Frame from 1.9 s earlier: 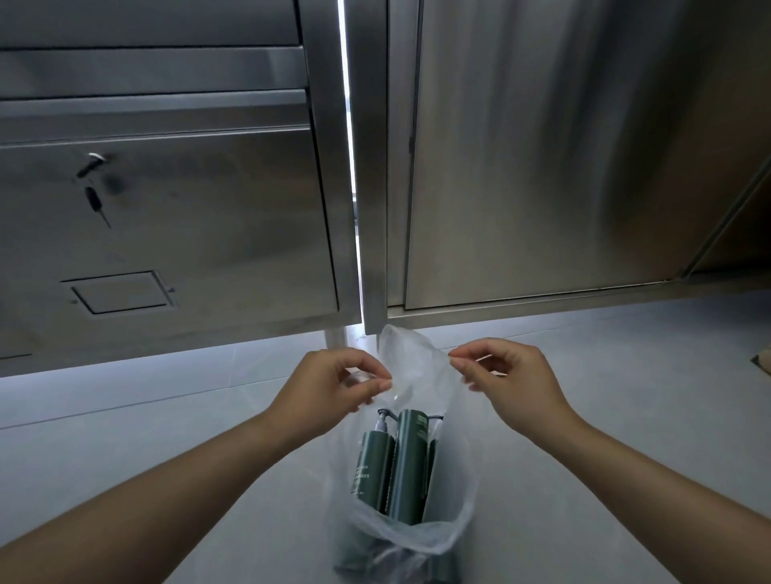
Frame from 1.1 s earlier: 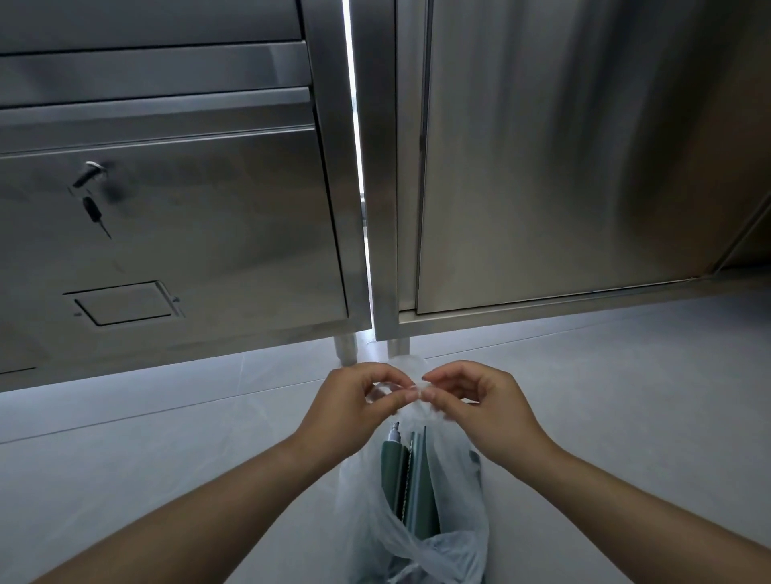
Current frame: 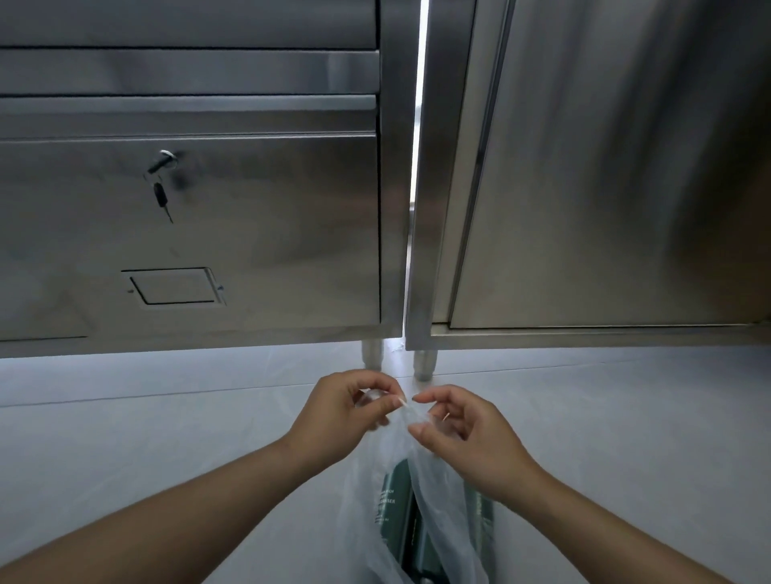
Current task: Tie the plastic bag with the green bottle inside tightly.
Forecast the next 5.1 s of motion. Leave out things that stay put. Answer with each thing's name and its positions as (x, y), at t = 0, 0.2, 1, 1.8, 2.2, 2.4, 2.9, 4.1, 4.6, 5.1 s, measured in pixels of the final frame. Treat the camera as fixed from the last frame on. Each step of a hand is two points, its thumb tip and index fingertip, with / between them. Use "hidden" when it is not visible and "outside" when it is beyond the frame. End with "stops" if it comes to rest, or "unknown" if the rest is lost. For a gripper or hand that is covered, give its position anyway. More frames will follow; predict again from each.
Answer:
translucent plastic bag of green bottles: (419, 512) (421, 512) (418, 508) (422, 527) (434, 518) (442, 517) (451, 517) (450, 524) (451, 524) (441, 531)
left hand: (403, 396)/(408, 401) (406, 394)/(411, 398) (411, 397)/(413, 403) (427, 414)/(422, 424) (426, 404)/(430, 406) (450, 416)/(441, 414) (450, 406)/(446, 405) (468, 429)/(474, 409) (463, 423)/(469, 425) (461, 427)/(457, 427)
right hand: (405, 427)/(411, 404) (401, 426)/(411, 411) (435, 412)/(431, 405) (411, 433)/(413, 430) (445, 413)/(446, 416) (459, 416)/(460, 417) (478, 414)/(483, 416) (461, 400)/(461, 407) (465, 418)/(464, 403) (460, 429)/(449, 413)

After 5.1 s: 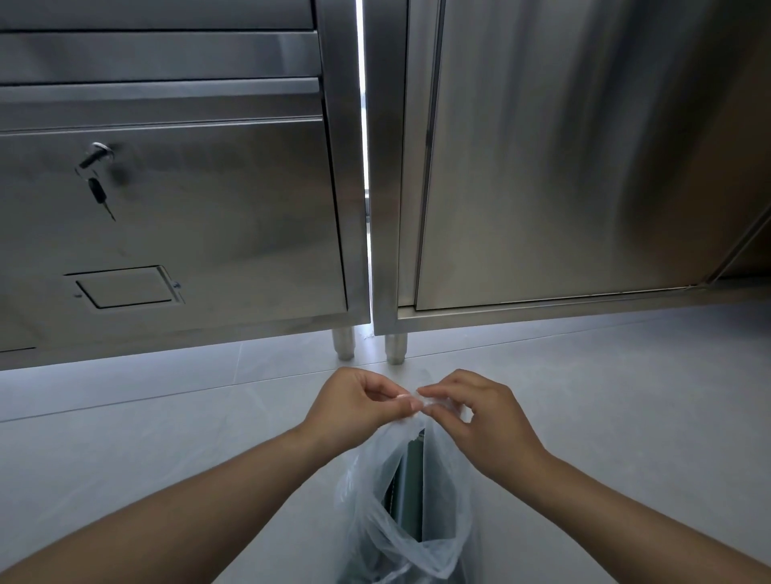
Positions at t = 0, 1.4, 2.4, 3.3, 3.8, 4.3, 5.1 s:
left hand: (422, 401)/(419, 402) (415, 391)/(412, 397) (413, 395)/(414, 398) (390, 405)/(390, 406) (405, 413)/(414, 418) (409, 424)/(411, 433) (405, 419)/(398, 422)
right hand: (422, 404)/(412, 389) (429, 393)/(426, 389) (423, 390)/(423, 395) (456, 412)/(454, 417) (441, 416)/(431, 419) (435, 419)/(434, 419) (438, 416)/(437, 422)

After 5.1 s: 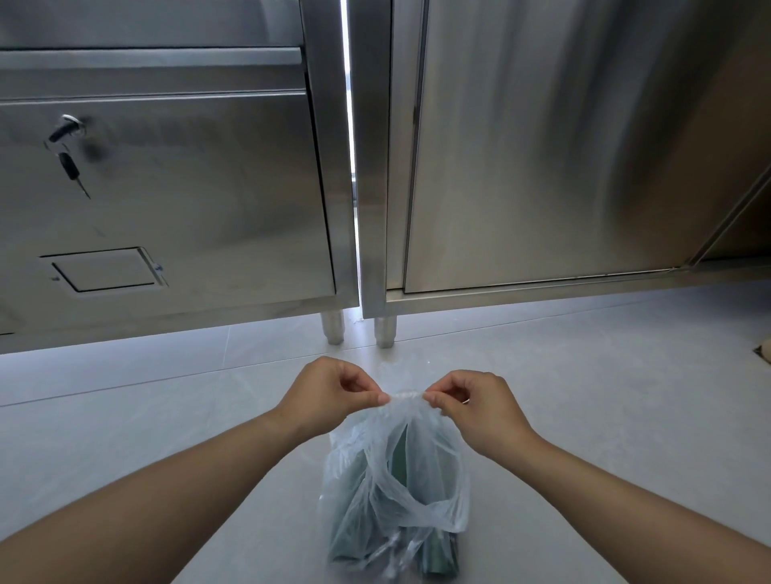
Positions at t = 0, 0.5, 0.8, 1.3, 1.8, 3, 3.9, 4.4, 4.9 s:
translucent plastic bag of green bottles: (396, 484) (396, 480) (394, 482) (390, 485) (396, 487) (401, 494) (389, 484) (401, 501) (388, 496)
left hand: (392, 397)/(385, 400) (358, 402)/(348, 412) (361, 403)/(376, 402) (384, 422)/(381, 424) (365, 423)/(358, 428) (386, 446)/(384, 449) (339, 432)/(326, 445) (357, 434)/(356, 446) (365, 449)/(348, 459)
right hand: (425, 394)/(424, 400) (468, 415)/(468, 422) (441, 421)/(440, 406) (416, 437)/(425, 427) (456, 421)/(458, 428) (443, 454)/(441, 459) (478, 435)/(481, 446) (404, 435)/(406, 444) (343, 479)/(342, 446)

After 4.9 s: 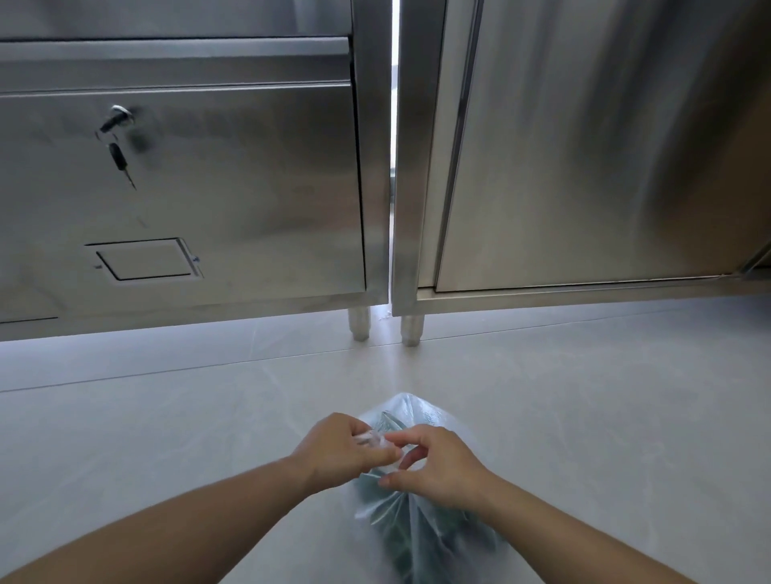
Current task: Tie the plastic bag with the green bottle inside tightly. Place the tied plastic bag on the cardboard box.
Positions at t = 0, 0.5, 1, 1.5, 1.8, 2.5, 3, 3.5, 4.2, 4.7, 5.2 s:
left hand: (398, 450)/(379, 459) (362, 448)/(369, 448) (404, 449)/(386, 468) (387, 460)/(367, 477) (393, 455)/(394, 458) (407, 472)/(394, 479) (383, 467)/(384, 425) unknown
right hand: (376, 479)/(374, 446) (387, 455)/(385, 448) (431, 448)/(429, 464) (403, 455)/(391, 447) (415, 451)/(409, 457) (403, 461)/(394, 448) (429, 447)/(419, 450) unknown

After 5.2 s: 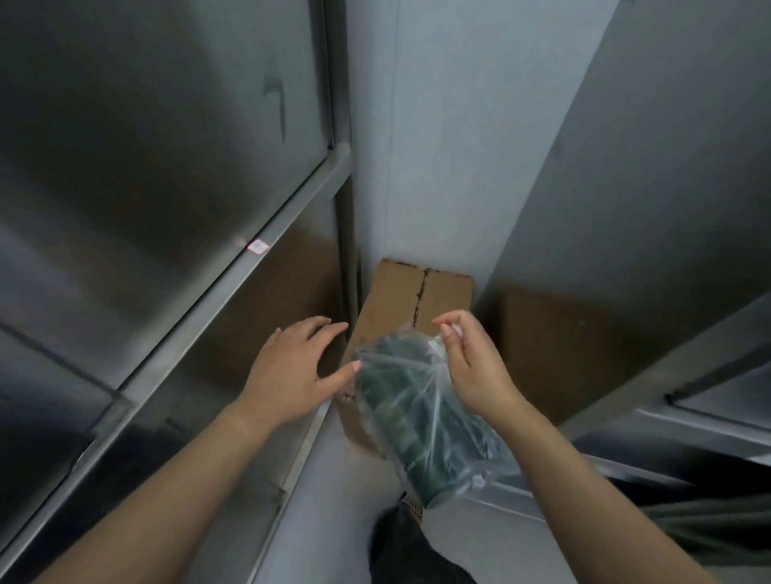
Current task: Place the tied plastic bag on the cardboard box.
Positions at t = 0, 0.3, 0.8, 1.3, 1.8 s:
translucent plastic bag of green bottles: (428, 415) (435, 314) (432, 260) (425, 254) (424, 259)
left hand: (357, 361)/(344, 321) (397, 285)/(389, 268) (413, 237)/(406, 232) (410, 244)/(404, 240) (408, 246)/(401, 245)
right hand: (442, 324)/(430, 325) (452, 259)/(443, 267) (450, 226)/(444, 232) (441, 238)/(437, 242) (434, 251)/(433, 249)

